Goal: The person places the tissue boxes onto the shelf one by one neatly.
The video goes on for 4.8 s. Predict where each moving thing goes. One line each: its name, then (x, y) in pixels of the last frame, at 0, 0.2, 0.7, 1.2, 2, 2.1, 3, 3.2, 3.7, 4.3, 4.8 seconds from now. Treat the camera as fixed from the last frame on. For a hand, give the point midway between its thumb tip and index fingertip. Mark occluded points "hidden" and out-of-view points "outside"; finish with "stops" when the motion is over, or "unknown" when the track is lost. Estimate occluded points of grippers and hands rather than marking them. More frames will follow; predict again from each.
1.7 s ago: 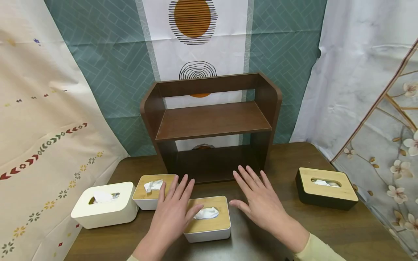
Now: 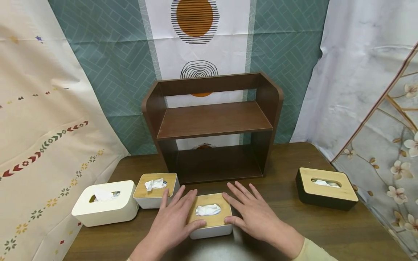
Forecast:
small white tissue box with bamboo lid: (209, 214) (211, 212) (215, 205) (218, 200) (219, 200) (219, 200) (221, 199) (223, 195) (230, 185) (234, 173) (236, 165)
left hand: (199, 207) (202, 204) (206, 198) (209, 193) (203, 202) (203, 202) (206, 203) (208, 199) (215, 188) (221, 176) (224, 169)

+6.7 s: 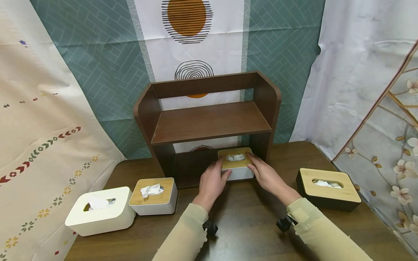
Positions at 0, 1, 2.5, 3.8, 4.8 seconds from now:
left hand: (226, 164) (222, 173) (195, 179) (140, 195) (144, 201)
right hand: (246, 160) (251, 168) (231, 173) (172, 204) (171, 210)

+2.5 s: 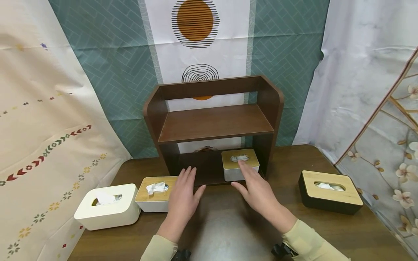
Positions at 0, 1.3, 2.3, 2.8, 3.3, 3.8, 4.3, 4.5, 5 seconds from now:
small white tissue box with bamboo lid: (157, 193) (157, 193) (164, 193) (176, 193) (176, 193) (176, 193) (180, 193) (182, 193) (189, 189)
left hand: (199, 178) (146, 192) (150, 198) (161, 198) (160, 200) (160, 199) (164, 200) (166, 200) (172, 196)
right hand: (235, 173) (177, 201) (175, 207) (187, 204) (187, 205) (185, 204) (189, 202) (191, 200) (200, 194)

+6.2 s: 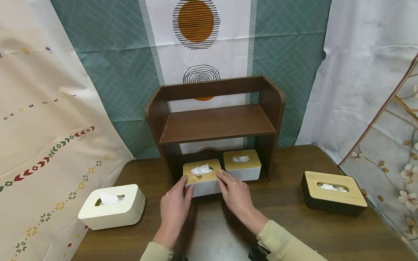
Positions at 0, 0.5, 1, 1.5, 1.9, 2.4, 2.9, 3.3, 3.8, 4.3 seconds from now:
small white tissue box with bamboo lid: (202, 177) (201, 170) (199, 167) stops
left hand: (188, 182) (187, 176) (184, 172) (184, 172) (184, 173) (183, 173) (183, 172) (186, 173) (199, 175) (215, 176)
right hand: (215, 178) (213, 172) (210, 171) (211, 172) (211, 173) (211, 174) (209, 173) (209, 176) (221, 181) (241, 183)

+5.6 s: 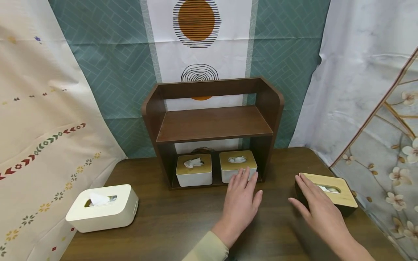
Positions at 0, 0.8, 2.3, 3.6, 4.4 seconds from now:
black tissue box with bamboo lid: (326, 194) (326, 194) (325, 193) (324, 193) (314, 195)
left hand: (258, 183) (281, 184) (305, 192) (306, 199) (296, 202)
right hand: (291, 189) (322, 186) (348, 193) (345, 198) (334, 201)

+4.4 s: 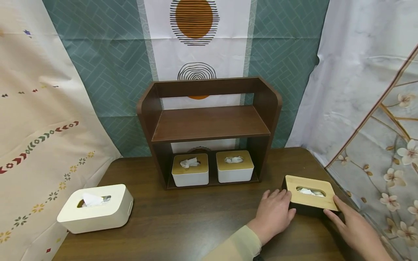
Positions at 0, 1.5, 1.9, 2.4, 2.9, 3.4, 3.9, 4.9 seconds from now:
black tissue box with bamboo lid: (310, 196) (301, 196) (301, 191) (297, 185) (291, 181) (284, 172) (275, 159) (246, 127)
left hand: (292, 202) (285, 197) (284, 194) (279, 190) (273, 186) (264, 178) (254, 168) (225, 135)
right hand: (330, 202) (320, 200) (322, 196) (318, 191) (315, 188) (308, 180) (300, 168) (268, 131)

